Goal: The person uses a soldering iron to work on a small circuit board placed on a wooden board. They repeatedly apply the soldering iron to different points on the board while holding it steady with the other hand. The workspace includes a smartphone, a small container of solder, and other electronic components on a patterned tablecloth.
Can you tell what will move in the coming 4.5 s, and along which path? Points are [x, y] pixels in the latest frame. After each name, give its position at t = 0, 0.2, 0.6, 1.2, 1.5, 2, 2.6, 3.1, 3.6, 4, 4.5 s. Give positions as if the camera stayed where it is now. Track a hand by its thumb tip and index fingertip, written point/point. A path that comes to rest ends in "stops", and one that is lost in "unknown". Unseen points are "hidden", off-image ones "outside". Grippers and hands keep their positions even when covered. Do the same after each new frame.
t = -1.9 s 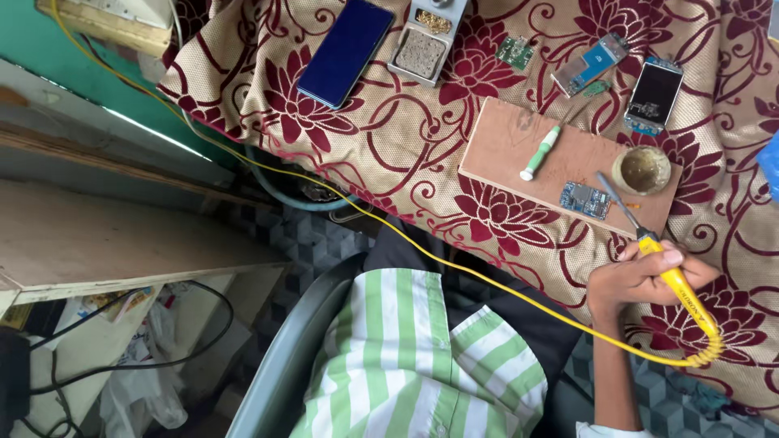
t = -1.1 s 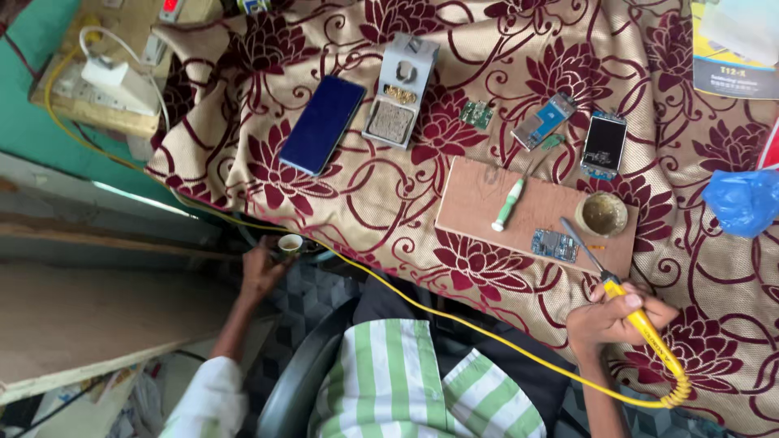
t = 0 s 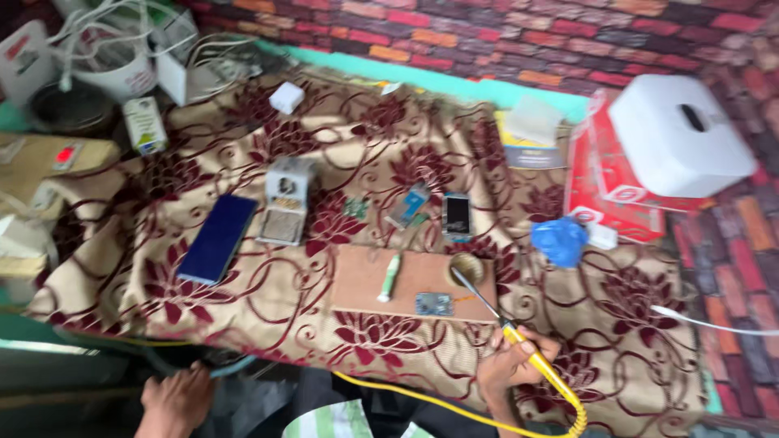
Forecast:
yellow soldering iron: [526, 348] [529, 359] [492, 365] [507, 371] [504, 372] [493, 376] [484, 361] [483, 364] [472, 360] [477, 361] [465, 341]
green and white screwdriver: [391, 276] [391, 276] [391, 276] [391, 276] [391, 276] [391, 276] [357, 296] [345, 298] [352, 302] [359, 302] [356, 294]
small blue circuit board: [433, 304] [433, 304] [433, 304] [394, 326] [383, 327] [387, 326] stops
left hand: [213, 380]/[199, 365] [289, 388]/[279, 351] [394, 361]/[382, 332] [388, 349]/[370, 323] [378, 348]/[358, 327] [379, 341]/[365, 305] [336, 340]/[334, 318] [325, 302]/[337, 303] [340, 312]/[354, 302] [351, 319]/[360, 303] [348, 315]/[358, 279]
right hand: [527, 346]/[524, 338] [545, 354]/[529, 344] [488, 369]/[493, 355] [503, 376]/[506, 358] [501, 377]/[503, 361] [483, 370]/[488, 362] [472, 352]/[485, 348] [477, 361]/[477, 348] [475, 353]/[468, 349] [478, 351]/[467, 350] [460, 327]/[457, 330]

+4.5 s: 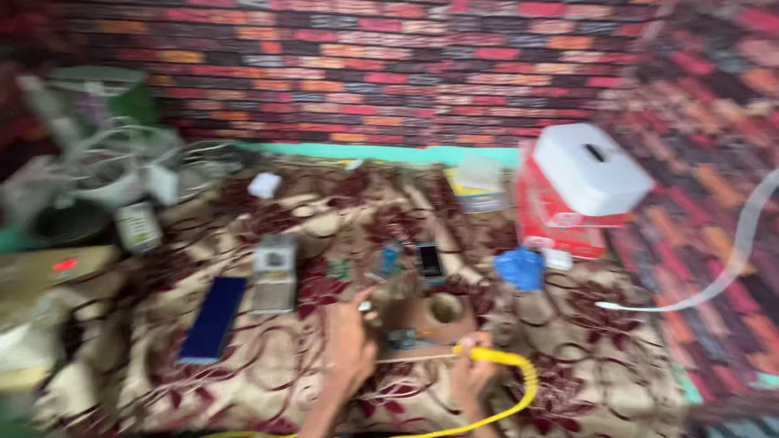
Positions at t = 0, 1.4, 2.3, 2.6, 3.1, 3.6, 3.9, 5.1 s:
yellow soldering iron: [475, 353] [464, 342] [451, 330] [449, 333] [457, 329] [459, 338] [462, 337] [503, 358]
left hand: [360, 330]/[367, 295] [367, 320]/[359, 290] [387, 341]/[385, 326] [432, 317]/[444, 327] [398, 329]/[392, 315] [370, 326]/[371, 284] [374, 320]/[362, 290] [373, 326]/[358, 306]
right hand: [468, 339]/[466, 343] [448, 329]/[452, 345] [437, 323]/[445, 334] [434, 321]/[443, 324] [442, 318]/[446, 329] [442, 326]/[447, 340] [444, 326]/[450, 341] [491, 352]/[499, 346]

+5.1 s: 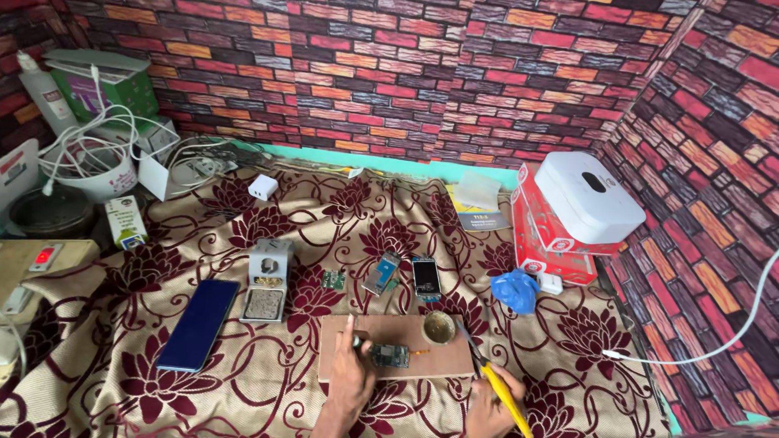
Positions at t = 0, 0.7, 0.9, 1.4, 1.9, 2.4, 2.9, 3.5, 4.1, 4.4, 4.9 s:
yellow soldering iron: [497, 382] [475, 358] [478, 353] [484, 380] [487, 373] [473, 356] [458, 345] [460, 336] [460, 343] [461, 347] [465, 360]
left hand: [366, 344]/[352, 323] [367, 345]/[348, 321] [368, 343]/[351, 319] [363, 345]/[349, 318] [364, 343]/[348, 315] [359, 339]/[348, 316] [367, 345]/[351, 323] [358, 343]/[346, 319] [356, 347]/[348, 327] [362, 343]/[351, 319] [356, 349]/[343, 309]
right hand: [485, 376]/[493, 370] [462, 351]/[468, 345] [472, 350]/[476, 343] [481, 372]/[470, 368] [480, 359]/[471, 357] [461, 346]/[457, 347] [439, 337]/[447, 330] [444, 331]/[445, 329] [444, 339]/[446, 339] [443, 343]/[444, 346] [448, 356]/[448, 355]

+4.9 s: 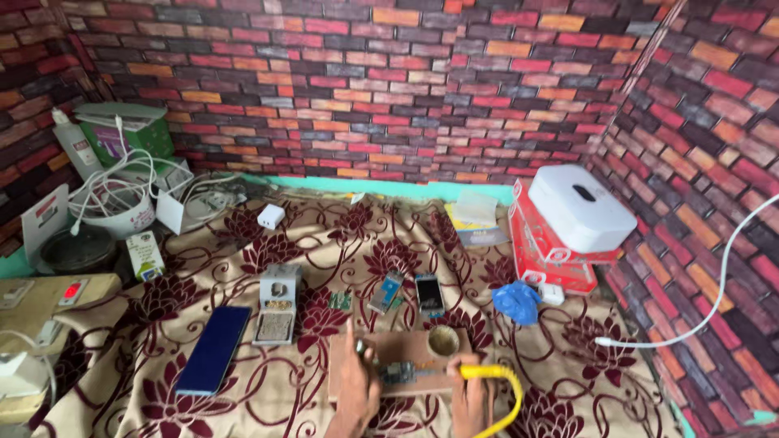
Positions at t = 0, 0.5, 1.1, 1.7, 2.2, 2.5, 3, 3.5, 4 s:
yellow soldering iron: [471, 371] [456, 361] [519, 408] [513, 424] [504, 420] [499, 427] [469, 422] [469, 415] [484, 420]
green and white screwdriver: [362, 348] [361, 364] [374, 363] [355, 382] [378, 355] [354, 371] [351, 370] [354, 374] [362, 365]
left hand: [364, 365]/[350, 326] [366, 377]/[347, 344] [372, 377]/[372, 343] [349, 369]/[355, 363] [372, 371]/[382, 358] [358, 369]/[348, 346] [353, 384]/[350, 361] [354, 379]/[352, 349] [370, 376]/[361, 337]
right hand: [455, 368]/[454, 367] [439, 357]/[437, 356] [514, 403]/[512, 398] [504, 411]/[501, 406] [505, 410]/[501, 403] [493, 411]/[491, 403] [457, 410]/[457, 405] [454, 402]/[455, 399] [490, 408]/[488, 400]

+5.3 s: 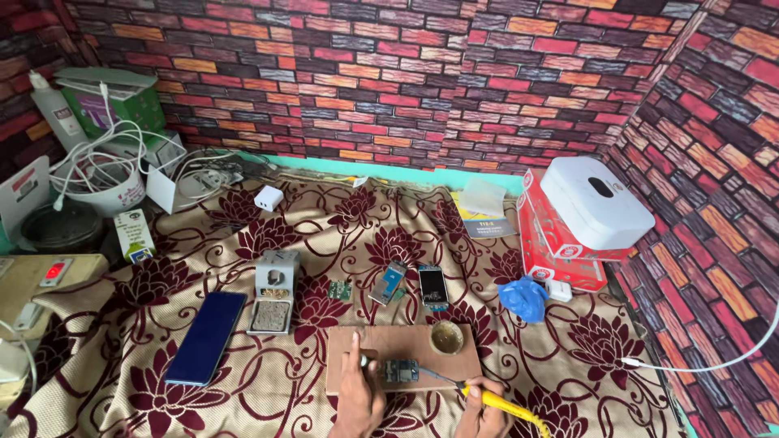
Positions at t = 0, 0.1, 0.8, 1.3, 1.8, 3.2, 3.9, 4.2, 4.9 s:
yellow soldering iron: [484, 395] [480, 392] [477, 388] [476, 381] [467, 375] [476, 378] [478, 384] [468, 373] [489, 398]
left hand: [372, 365]/[355, 337] [373, 367]/[355, 338] [372, 370]/[356, 343] [367, 368]/[352, 338] [365, 360]/[350, 332] [362, 377]/[348, 340] [360, 372]/[344, 342] [358, 376]/[345, 344] [363, 367]/[342, 339]
right hand: [477, 384]/[473, 383] [472, 381]/[467, 381] [465, 375]/[459, 377] [459, 369]/[458, 370] [452, 356]/[453, 356] [461, 367]/[459, 374] [462, 372]/[459, 377] [452, 361]/[451, 361] [477, 390]/[477, 386]

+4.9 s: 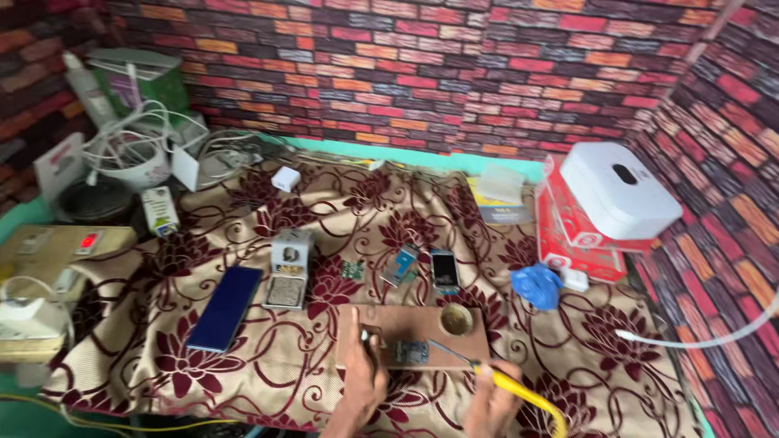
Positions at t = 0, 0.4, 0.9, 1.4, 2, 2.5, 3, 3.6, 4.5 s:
yellow soldering iron: [494, 376] [500, 388] [509, 380] [506, 383] [511, 378] [511, 379] [524, 392] [507, 386] [501, 378]
right hand: [482, 368]/[483, 364] [498, 384]/[490, 375] [511, 372]/[499, 373] [507, 375]/[493, 377] [512, 368]/[498, 371] [514, 369]/[504, 369] [520, 380]/[515, 375] [501, 374]/[494, 371] [500, 370]/[492, 369]

